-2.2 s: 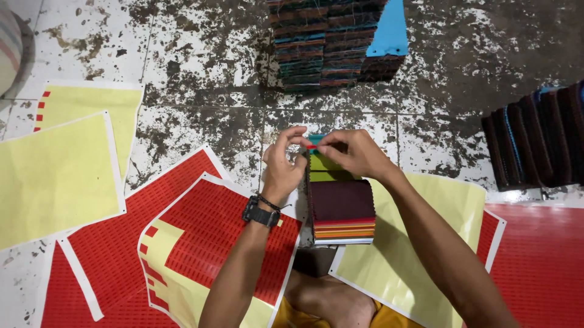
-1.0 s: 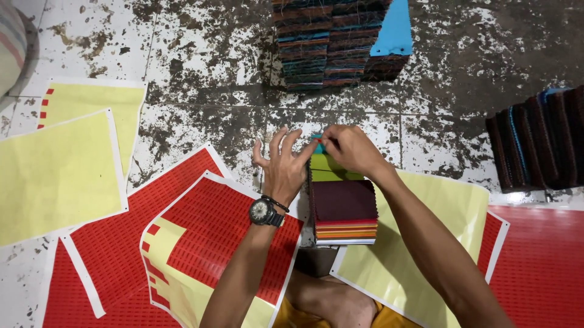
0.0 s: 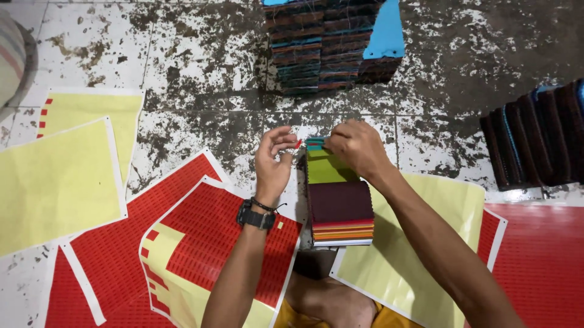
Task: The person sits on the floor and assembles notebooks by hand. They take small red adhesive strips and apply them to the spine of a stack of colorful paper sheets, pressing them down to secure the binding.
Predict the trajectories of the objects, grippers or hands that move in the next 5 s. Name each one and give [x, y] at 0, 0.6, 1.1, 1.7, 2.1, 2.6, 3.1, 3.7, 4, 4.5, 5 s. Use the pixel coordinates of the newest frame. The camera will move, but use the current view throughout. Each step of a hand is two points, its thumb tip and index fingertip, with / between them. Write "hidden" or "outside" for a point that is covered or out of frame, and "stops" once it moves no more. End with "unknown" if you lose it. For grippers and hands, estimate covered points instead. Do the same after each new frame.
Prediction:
small red sticker: [298, 144] [312, 149] [314, 143] [314, 143] hidden hidden hidden hidden hidden hidden hidden
small red sticker: hidden hidden hidden hidden [300, 150] [314, 145] [314, 144] [314, 143] [314, 142] hidden hidden
left hand: [287, 156]/[288, 127] [297, 152]/[305, 128] [287, 154]/[304, 151] [293, 152]/[310, 146] [283, 154]/[286, 130] [291, 154]/[303, 136] [298, 153]/[313, 146] [277, 141]/[287, 137] [282, 129]/[296, 132] [291, 137]/[299, 133] [308, 152]/[313, 140]
right hand: [328, 141]/[334, 147] [320, 153]/[318, 152] [323, 147]/[324, 149] [324, 144]/[325, 137] [323, 165]/[325, 153] [321, 147]/[319, 147] [323, 151]/[323, 147] [330, 151]/[332, 148] [328, 180]/[320, 138] [326, 152]/[326, 142] [338, 173]/[333, 172]

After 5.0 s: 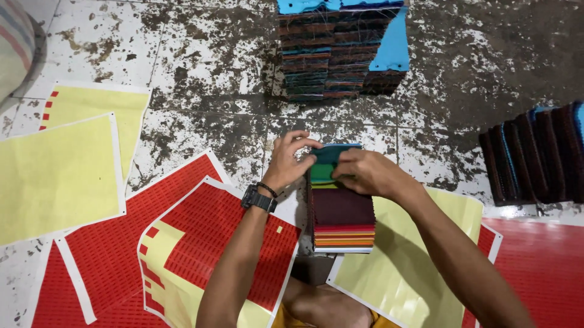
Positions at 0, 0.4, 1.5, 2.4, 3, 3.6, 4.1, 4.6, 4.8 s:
partly peeled red sticker sheet: [217, 256] [217, 256] [217, 256] [212, 278] [213, 276] [213, 277] [210, 279] stops
left hand: [313, 159]/[319, 147] [314, 161]/[320, 150] [306, 160]/[308, 138] [249, 317]/[233, 302] [265, 312]/[264, 303] [272, 310]/[265, 306] [269, 314]/[256, 297] [257, 317]/[240, 301] [260, 319]/[237, 302]
right hand: [342, 181]/[337, 179] [349, 187]/[340, 191] [354, 184]/[337, 178] [267, 315]/[274, 287] [275, 303]/[277, 296] [283, 310]/[280, 301] [276, 314]/[274, 312] [268, 301]/[267, 295] [273, 302]/[272, 299]

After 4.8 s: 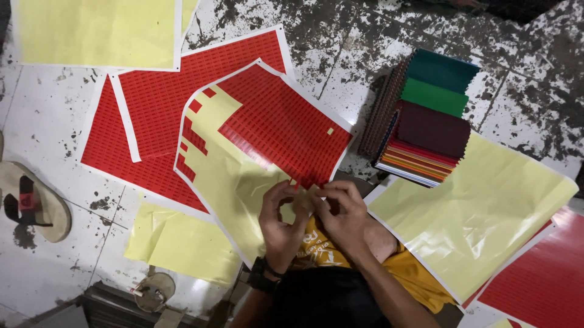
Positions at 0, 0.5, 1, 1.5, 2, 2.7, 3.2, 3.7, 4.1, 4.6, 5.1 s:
small red sticker: hidden hidden hidden hidden hidden hidden hidden hidden hidden [359, 158] [432, 129]
small red sticker: hidden hidden hidden hidden [281, 229] [275, 220] [276, 218] [276, 219] [268, 216] hidden hidden
left hand: [301, 204]/[285, 182] [295, 197]/[276, 179] [298, 199]/[272, 177] [282, 194]/[262, 178] [262, 197]/[273, 185] [255, 187]/[268, 179] [258, 184]/[269, 179] [256, 187]/[268, 181] [244, 184]/[264, 172] [341, 150]/[357, 156] [417, 114]/[428, 126]
right hand: [316, 195]/[317, 191] [306, 188]/[311, 181] [312, 189]/[316, 172] [304, 185]/[307, 181] [304, 203]/[308, 188] [299, 184]/[303, 183] [298, 181]/[307, 169] [300, 182]/[302, 181] [295, 217]/[303, 212] [379, 172]/[386, 160] [443, 137]/[441, 133]

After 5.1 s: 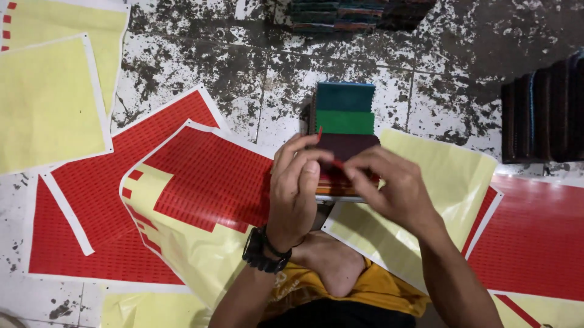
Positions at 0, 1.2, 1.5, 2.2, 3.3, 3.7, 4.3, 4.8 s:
small red sticker: [338, 164] [331, 88] [329, 89] hidden hidden hidden hidden hidden
small red sticker: hidden hidden hidden hidden hidden [312, 96] [324, 92] [329, 90]
left hand: [309, 163]/[329, 165] [305, 101]/[323, 94] [296, 105]/[309, 73] [305, 114]/[318, 83] [291, 103]/[307, 74] [292, 101]/[305, 72] [295, 108]/[313, 91] [306, 95]/[323, 94]
right hand: [348, 169]/[345, 166] [345, 95]/[345, 78] [345, 84]/[353, 93] [335, 102]/[334, 102] [344, 86]/[350, 95] [341, 125]/[343, 118] [332, 95]/[329, 95] [334, 95]/[339, 88]

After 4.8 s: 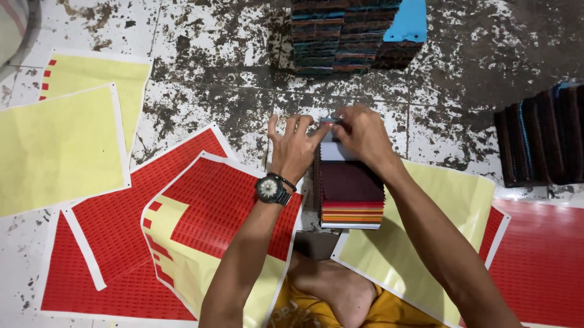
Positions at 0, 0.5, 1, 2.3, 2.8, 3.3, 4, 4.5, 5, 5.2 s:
small red sticker: hidden [309, 128] [314, 128] [330, 126] [329, 125] hidden hidden hidden hidden hidden
small red sticker: hidden hidden hidden hidden hidden hidden [332, 137] [329, 125] stops
left hand: [309, 130]/[324, 129] [296, 129]/[305, 110] [299, 129]/[308, 112] [311, 133]/[326, 132] [296, 134]/[314, 123] [300, 131]/[308, 116] [326, 106]/[327, 98] [308, 134]/[317, 131] [311, 133]/[326, 126] [311, 132]/[326, 126]
right hand: [334, 129]/[338, 123] [346, 126]/[350, 130] [346, 128]/[352, 135] [335, 133]/[337, 128] [344, 121]/[350, 127] [344, 126]/[348, 132] [338, 143]/[333, 142] [335, 132]/[330, 131] [335, 136]/[333, 132] [346, 127]/[343, 119]

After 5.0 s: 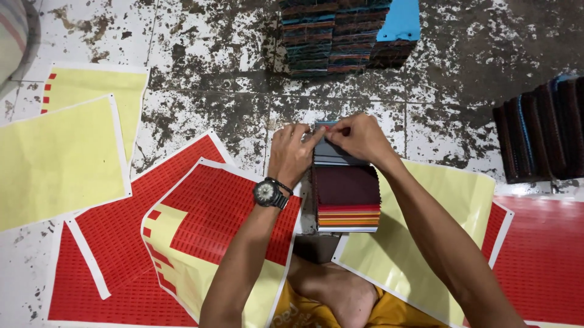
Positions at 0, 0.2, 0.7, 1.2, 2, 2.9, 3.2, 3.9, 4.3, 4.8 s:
colorful fabric swatch book: [346, 178] [346, 177] [346, 177] [345, 178] [345, 178] [345, 177] [345, 180] [344, 180] [344, 181] [335, 183]
left hand: [307, 138]/[321, 130] [306, 137]/[321, 130] [292, 125]/[300, 113] [328, 106]/[336, 100] [307, 137]/[320, 131] [307, 133]/[321, 132] [306, 133]/[321, 136] [303, 128]/[321, 135] [324, 149]/[323, 139] [327, 163]/[321, 136]
right hand: [331, 140]/[328, 136] [341, 130]/[338, 122] [340, 153]/[343, 151] [328, 148]/[325, 146] [329, 132]/[326, 132] [343, 153]/[343, 150] [342, 168]/[333, 138] [345, 155]/[337, 149] [342, 169]/[338, 171] [330, 179]/[335, 179]

